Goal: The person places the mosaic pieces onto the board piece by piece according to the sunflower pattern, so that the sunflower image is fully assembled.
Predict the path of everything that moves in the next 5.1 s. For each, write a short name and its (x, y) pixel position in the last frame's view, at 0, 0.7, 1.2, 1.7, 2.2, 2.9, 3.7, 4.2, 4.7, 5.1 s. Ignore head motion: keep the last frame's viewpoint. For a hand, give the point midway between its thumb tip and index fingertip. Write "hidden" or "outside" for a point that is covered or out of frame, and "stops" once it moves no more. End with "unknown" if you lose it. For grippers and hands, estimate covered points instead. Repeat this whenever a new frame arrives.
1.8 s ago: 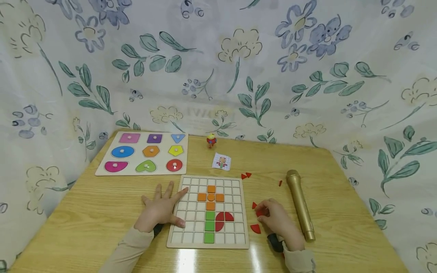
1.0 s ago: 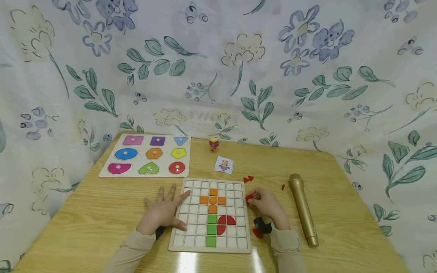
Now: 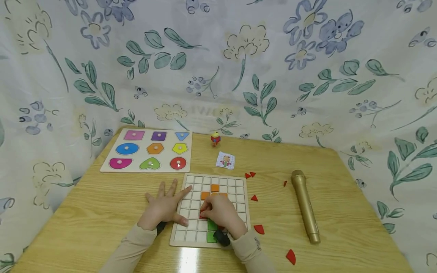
red quarter-circle mosaic piece: (259, 229) (259, 229) (259, 229) (265, 223) (266, 217) (223, 202) (194, 216) stops
right hand: (196, 214) (216, 206) (253, 220) (257, 226) (258, 212) (217, 201) (189, 215) (193, 215) (232, 206) (259, 211)

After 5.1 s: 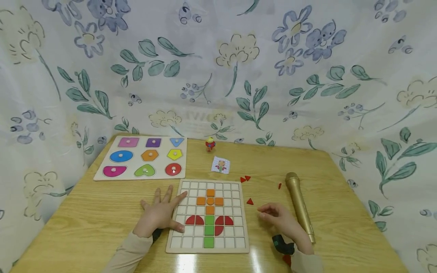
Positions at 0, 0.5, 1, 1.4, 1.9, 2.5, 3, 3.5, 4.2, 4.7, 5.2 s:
red quarter-circle mosaic piece: (287, 259) (287, 259) (278, 245) (262, 232) (256, 210) (226, 212) (201, 230) stops
right hand: (254, 214) (273, 238) (272, 248) (254, 236) (252, 209) (223, 210) (197, 227) (196, 230) (198, 225) (243, 195) (245, 200)

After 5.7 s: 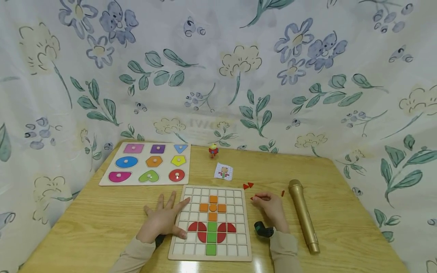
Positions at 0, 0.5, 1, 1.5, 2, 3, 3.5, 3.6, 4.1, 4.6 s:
small red triangle mosaic piece: (252, 199) (223, 202) stops
small red triangle mosaic piece: (251, 184) (251, 184) (251, 184) (250, 186) (250, 186) (225, 214) (220, 217) stops
right hand: (250, 197) (219, 198) (215, 201) (243, 185) (246, 186) (223, 214) (217, 218) (217, 217) (227, 203) (244, 187)

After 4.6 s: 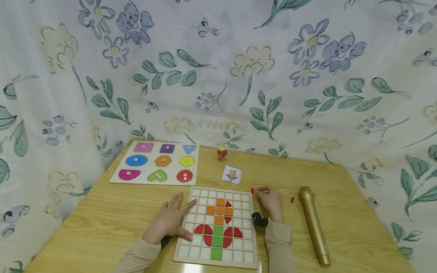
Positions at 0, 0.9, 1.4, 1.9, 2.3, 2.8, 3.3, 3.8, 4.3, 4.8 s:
small red triangle mosaic piece: (253, 190) (256, 195) (248, 197) (214, 199) (212, 201) stops
right hand: (252, 191) (252, 198) (241, 197) (204, 203) (205, 203) (244, 185) (278, 195) (275, 195) (268, 195) (278, 199)

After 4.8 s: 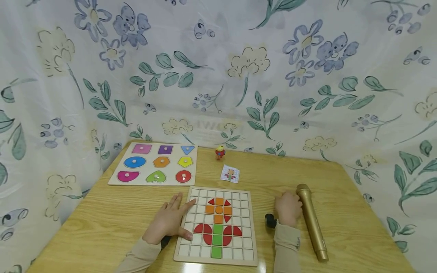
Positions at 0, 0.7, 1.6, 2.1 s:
small red triangle mosaic piece: (284, 197) (276, 195) (221, 202) (209, 217)
right hand: (276, 197) (272, 197) (214, 205) (204, 221)

